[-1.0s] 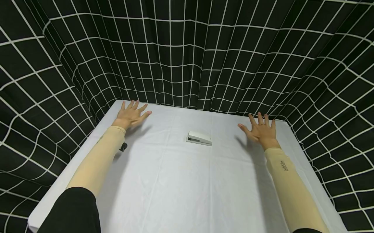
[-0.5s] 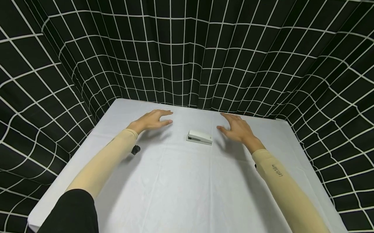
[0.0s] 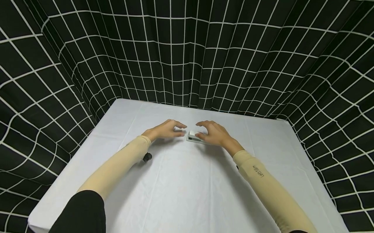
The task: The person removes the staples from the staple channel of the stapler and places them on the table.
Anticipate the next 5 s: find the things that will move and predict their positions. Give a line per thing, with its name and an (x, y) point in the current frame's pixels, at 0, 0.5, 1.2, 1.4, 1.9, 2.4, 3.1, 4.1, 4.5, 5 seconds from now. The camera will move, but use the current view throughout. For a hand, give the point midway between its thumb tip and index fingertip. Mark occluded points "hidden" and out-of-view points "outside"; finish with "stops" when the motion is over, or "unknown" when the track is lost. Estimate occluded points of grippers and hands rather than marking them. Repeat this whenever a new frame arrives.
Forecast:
white stapler: (198, 138) (195, 137) (194, 136) (194, 136) (194, 136) (200, 137) (205, 138) (211, 139) (210, 138) (202, 141)
left hand: (189, 131) (192, 135) (193, 138) stops
right hand: (200, 129) (196, 132) (195, 133) (195, 133) (195, 134) (201, 129) (220, 128) (239, 139) (225, 132) (205, 137)

